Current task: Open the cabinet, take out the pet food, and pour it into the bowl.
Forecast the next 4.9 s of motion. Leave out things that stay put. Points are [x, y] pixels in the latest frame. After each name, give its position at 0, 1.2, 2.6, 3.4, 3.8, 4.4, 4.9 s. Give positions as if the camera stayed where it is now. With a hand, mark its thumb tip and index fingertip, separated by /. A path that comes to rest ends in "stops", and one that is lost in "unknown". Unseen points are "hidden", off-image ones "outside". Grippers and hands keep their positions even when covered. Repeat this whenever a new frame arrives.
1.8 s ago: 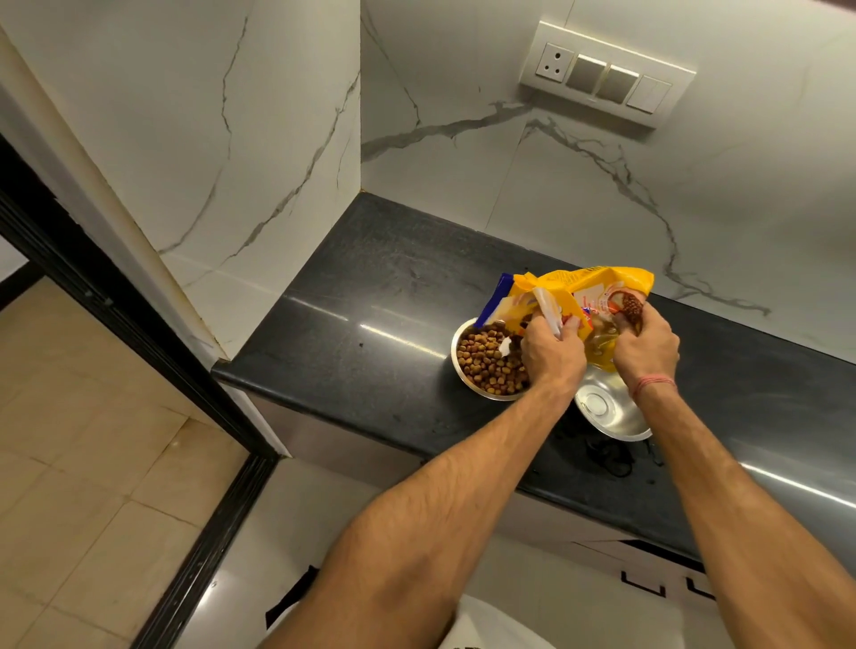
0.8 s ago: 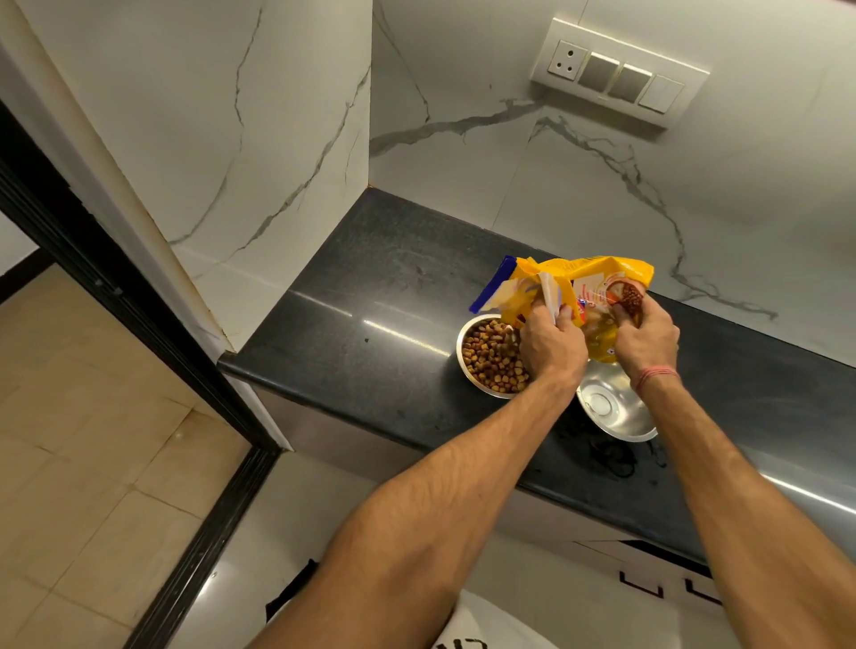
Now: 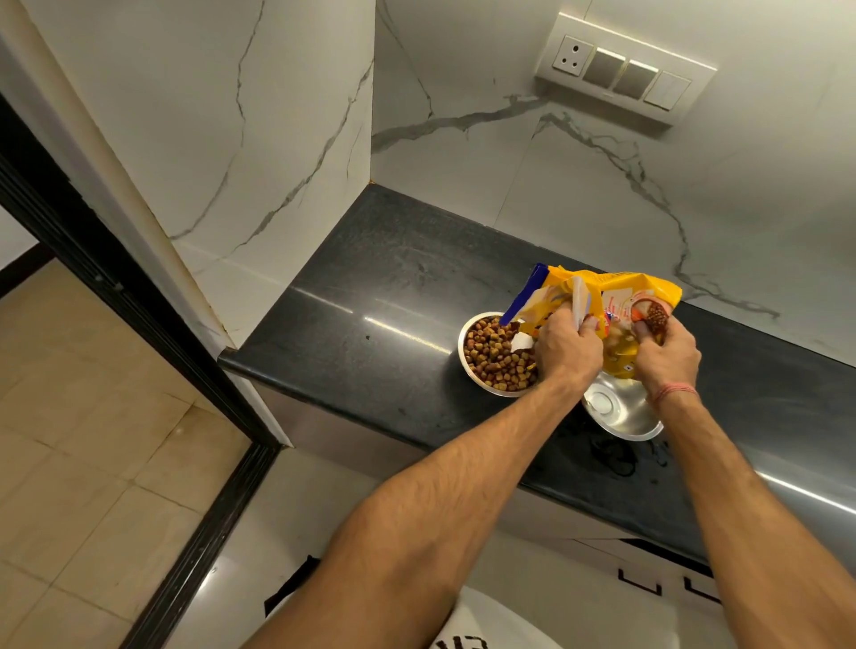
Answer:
yellow pet food bag: [599, 310] [601, 308] [610, 311] [583, 284] [549, 314] [482, 302] [442, 288]
left hand: [592, 317]/[583, 315] [590, 313]/[581, 305] [655, 331]/[656, 307] [672, 337]/[665, 310] [500, 282]/[472, 271] [436, 255]/[438, 263] [402, 244]/[400, 252]
right hand: [636, 321]/[637, 314] [639, 320]/[640, 315] [629, 346]/[615, 343] unknown

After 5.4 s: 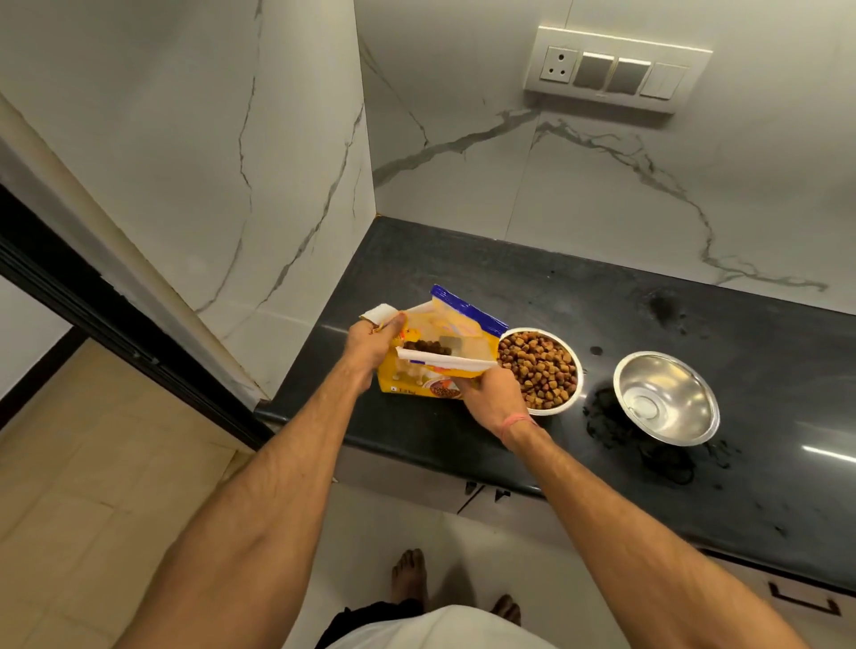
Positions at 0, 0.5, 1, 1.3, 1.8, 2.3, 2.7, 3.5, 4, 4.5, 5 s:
yellow pet food bag: [436, 351] [441, 343] [431, 333] [439, 319] [517, 296] outside hidden outside outside stops
left hand: [402, 318]/[395, 320] [403, 401]/[380, 350] [404, 374]/[391, 351] [412, 364]/[391, 342] [465, 348]/[432, 323] [492, 100]/[426, 62] outside outside outside outside unknown
right hand: [452, 371]/[455, 369] [448, 399]/[457, 369] [475, 375]/[464, 362] [485, 361]/[475, 344] [557, 331]/[542, 310] [668, 83]/[644, 63] outside outside outside outside unknown

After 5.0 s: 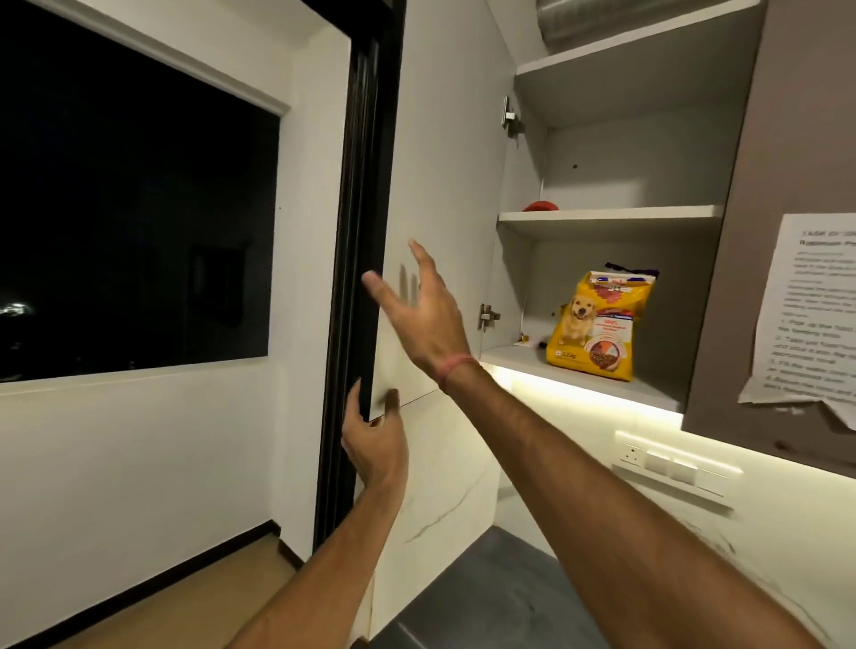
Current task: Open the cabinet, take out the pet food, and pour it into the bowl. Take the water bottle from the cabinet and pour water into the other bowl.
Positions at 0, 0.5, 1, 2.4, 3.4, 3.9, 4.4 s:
cabinet door with WS 19 label: [444, 187] [508, 188] [571, 218] [607, 261] stops
cabinet door with instruction sheet: [789, 234] [789, 234] [789, 234] [827, 254] outside outside hidden
left hand: [397, 392]/[361, 379] [504, 423]/[481, 393] [671, 439]/[604, 378] [722, 431]/[705, 419] [771, 502]/[763, 491] outside unknown
right hand: [373, 277]/[416, 239] [481, 324]/[512, 240] [630, 360]/[668, 275] [714, 380]/[708, 322] [722, 395]/[805, 318] outside unknown

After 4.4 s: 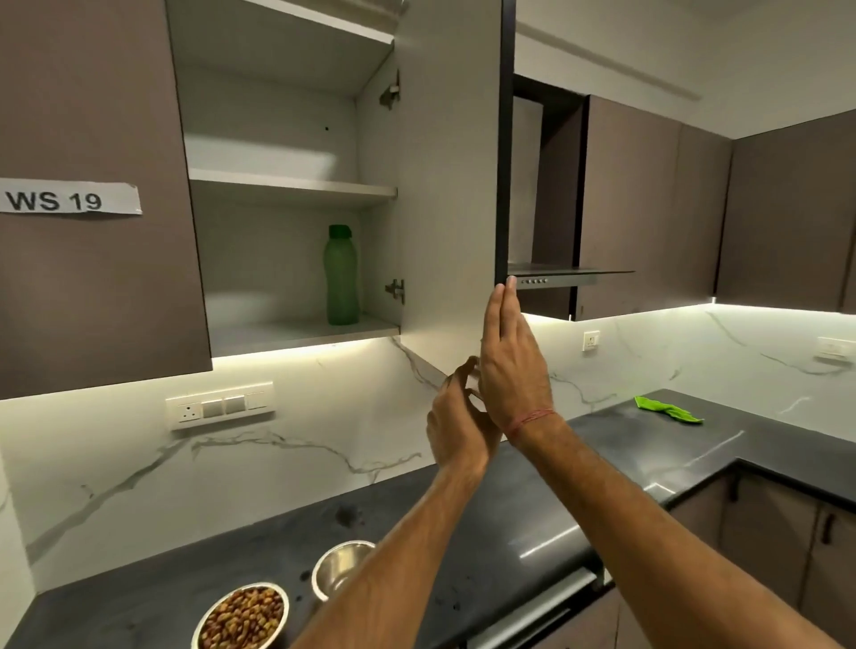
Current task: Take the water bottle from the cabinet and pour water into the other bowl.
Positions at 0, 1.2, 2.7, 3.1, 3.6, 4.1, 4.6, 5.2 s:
cabinet door with instruction sheet: [455, 181] [432, 354] stops
green water bottle: [341, 277] [341, 277] [324, 275] [310, 290] [325, 370] [388, 476] [412, 527] [428, 536]
green bottle cap: [340, 231] [340, 231] [319, 226] [303, 231] [314, 316] [380, 428] [406, 483] [401, 484]
left hand: [488, 360]/[478, 362] [322, 314]/[296, 284] [336, 287]/[322, 278] [321, 306]/[308, 291] [337, 387]/[319, 367] [394, 504]/[383, 478] [422, 503]/[411, 479] [429, 503]/[419, 485]
right hand: [477, 353]/[504, 288] [367, 334]/[358, 290] [309, 303]/[338, 272] [296, 318]/[325, 289] [308, 397]/[343, 365] [374, 509]/[401, 474] [406, 561]/[425, 519] [415, 553]/[423, 535]

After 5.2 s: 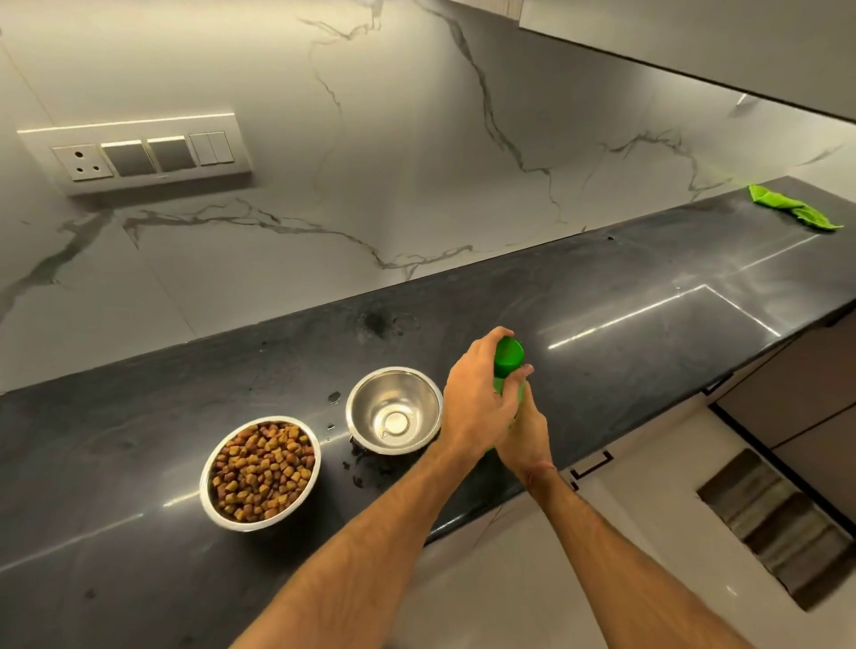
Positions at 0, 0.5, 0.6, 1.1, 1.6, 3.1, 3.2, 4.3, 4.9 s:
green bottle cap: [507, 355] [513, 354] [517, 352] [522, 353] [520, 354] [510, 320] [502, 311] [358, 497] [356, 487]
left hand: [533, 368]/[515, 337] [521, 378]/[508, 336] [531, 373]/[511, 316] [527, 379]/[501, 355] [516, 386]/[499, 341] [560, 303]/[509, 313] [543, 286]/[497, 308] [354, 487]/[348, 477] [370, 465]/[354, 461]
right hand: [486, 409]/[499, 386] [480, 417]/[506, 385] [473, 423]/[509, 383] [479, 419]/[510, 384] [479, 424]/[507, 383] [475, 433]/[505, 386] [476, 433]/[505, 387] [475, 434]/[504, 391] [466, 418]/[510, 370]

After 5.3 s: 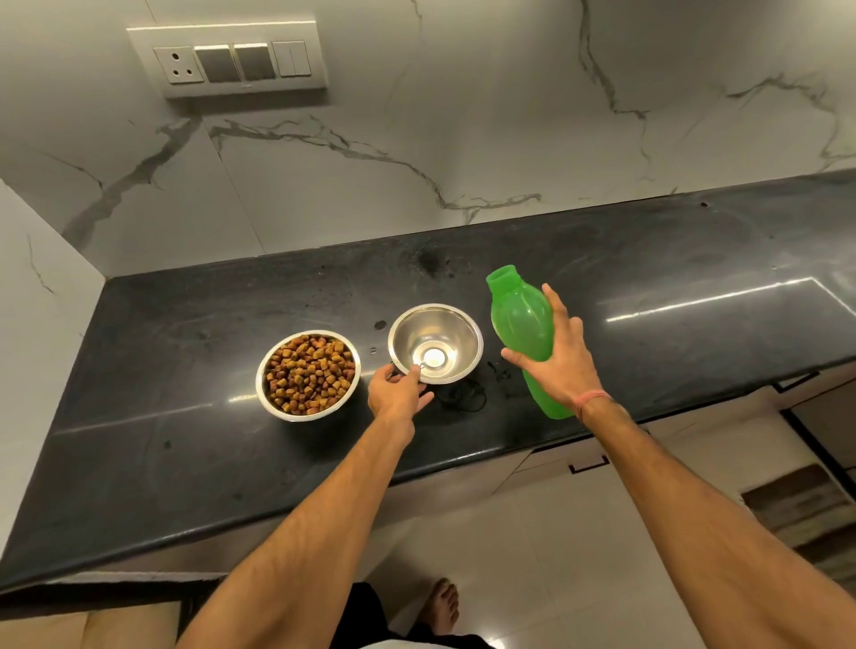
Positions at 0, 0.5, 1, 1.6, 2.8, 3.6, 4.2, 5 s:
green water bottle: [530, 341] [531, 359] [537, 359] [548, 360] [559, 350] [553, 341] [547, 334] [545, 329]
right hand: [503, 355]/[547, 287] [501, 386]/[509, 310] [507, 387]/[507, 313] [520, 387]/[517, 316] [531, 376]/[523, 306] [530, 367]/[513, 297] [526, 361]/[506, 294] [525, 356]/[502, 289]

